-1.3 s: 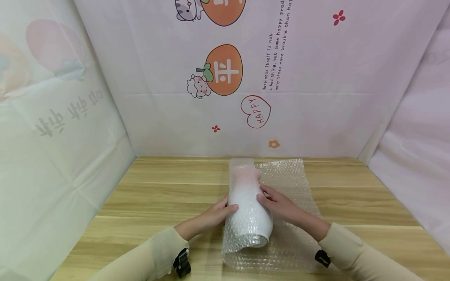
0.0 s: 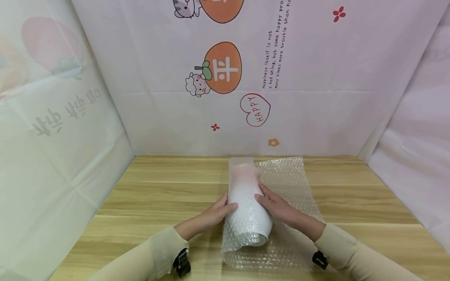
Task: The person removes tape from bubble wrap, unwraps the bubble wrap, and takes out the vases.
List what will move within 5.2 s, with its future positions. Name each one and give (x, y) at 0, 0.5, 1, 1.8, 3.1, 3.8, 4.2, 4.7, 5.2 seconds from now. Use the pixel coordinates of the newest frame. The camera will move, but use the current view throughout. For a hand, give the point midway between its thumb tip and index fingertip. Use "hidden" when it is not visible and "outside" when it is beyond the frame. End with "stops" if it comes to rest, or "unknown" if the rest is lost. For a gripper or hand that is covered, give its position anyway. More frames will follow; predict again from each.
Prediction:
clear bubble wrap sheet: (265, 215) (265, 215) (264, 215) (262, 214) (259, 214) (257, 213) (255, 213) stops
left hand: (238, 194) (241, 189) (247, 192) (234, 194) (223, 192) (211, 195) (208, 195) (200, 194) (200, 196)

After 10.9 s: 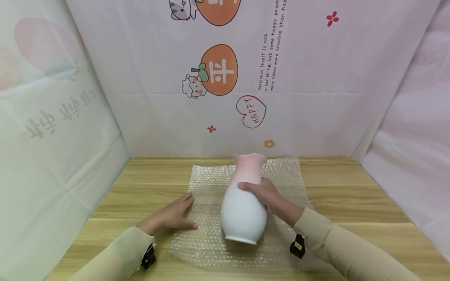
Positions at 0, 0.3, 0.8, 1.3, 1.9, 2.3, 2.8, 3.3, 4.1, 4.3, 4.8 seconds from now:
pink and white vase: (245, 201) (248, 194) (254, 183) (264, 171) (279, 160) (292, 153) (309, 147) (325, 147) (340, 149) (342, 150) (348, 155)
right hand: (248, 183) (252, 178) (261, 168) (271, 156) (284, 151) (297, 146) (312, 142) (328, 140) (344, 142) (346, 143) (354, 147)

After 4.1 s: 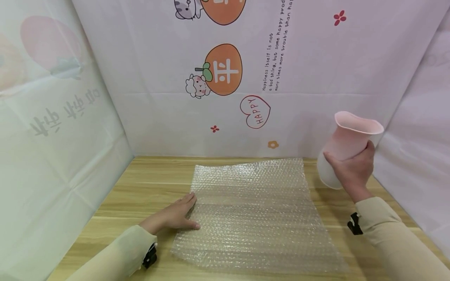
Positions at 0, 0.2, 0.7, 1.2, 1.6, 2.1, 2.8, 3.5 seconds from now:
pink and white vase: (346, 151) (347, 152) (354, 157) (355, 159) stops
right hand: (350, 144) (352, 145) (360, 149) (362, 152) (363, 152) (364, 152) (364, 152) (369, 150)

